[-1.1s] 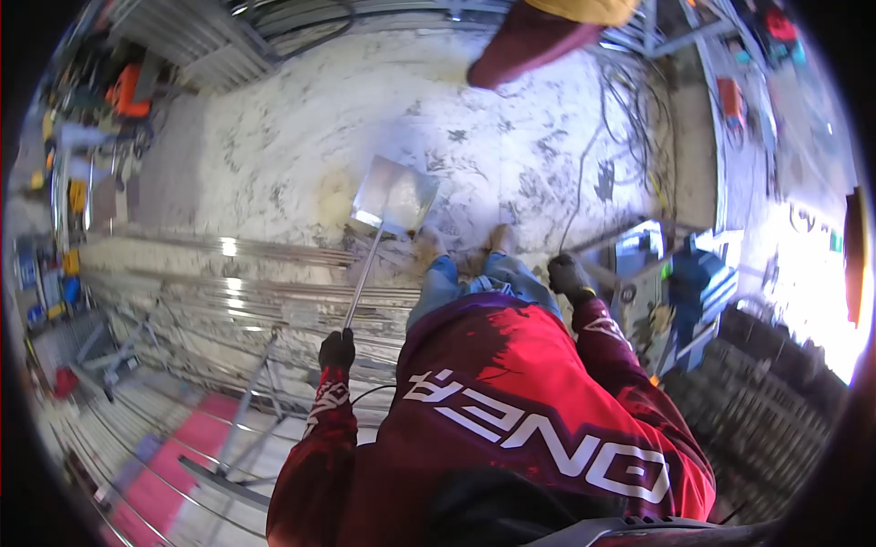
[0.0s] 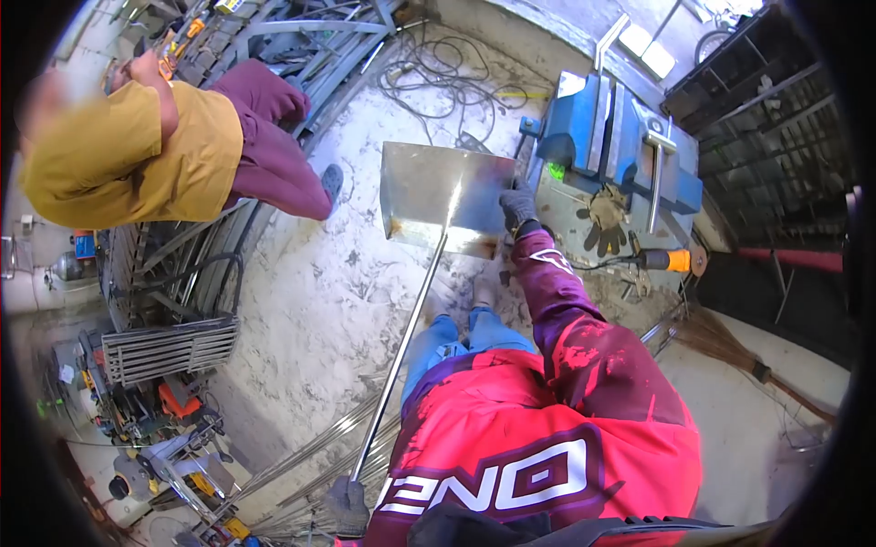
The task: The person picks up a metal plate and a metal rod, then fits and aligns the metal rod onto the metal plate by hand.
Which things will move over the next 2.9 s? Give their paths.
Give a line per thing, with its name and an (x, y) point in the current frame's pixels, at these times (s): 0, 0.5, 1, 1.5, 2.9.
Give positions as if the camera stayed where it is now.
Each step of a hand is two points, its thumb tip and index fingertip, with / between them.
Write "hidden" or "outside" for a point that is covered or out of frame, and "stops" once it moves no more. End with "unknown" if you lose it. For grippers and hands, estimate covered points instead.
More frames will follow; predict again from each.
metal dustpan plate with long rod handle: (448, 219) (443, 191) (439, 121) (440, 18) outside
left hand: (357, 481)/(354, 493) (377, 454)/(373, 463) (343, 387)/(335, 399) (296, 274)/(288, 287) outside
right hand: (496, 191)/(510, 173) (515, 192)/(516, 168) (515, 123)/(520, 105) (531, 39)/(537, 20) (556, 25)/(558, 24)

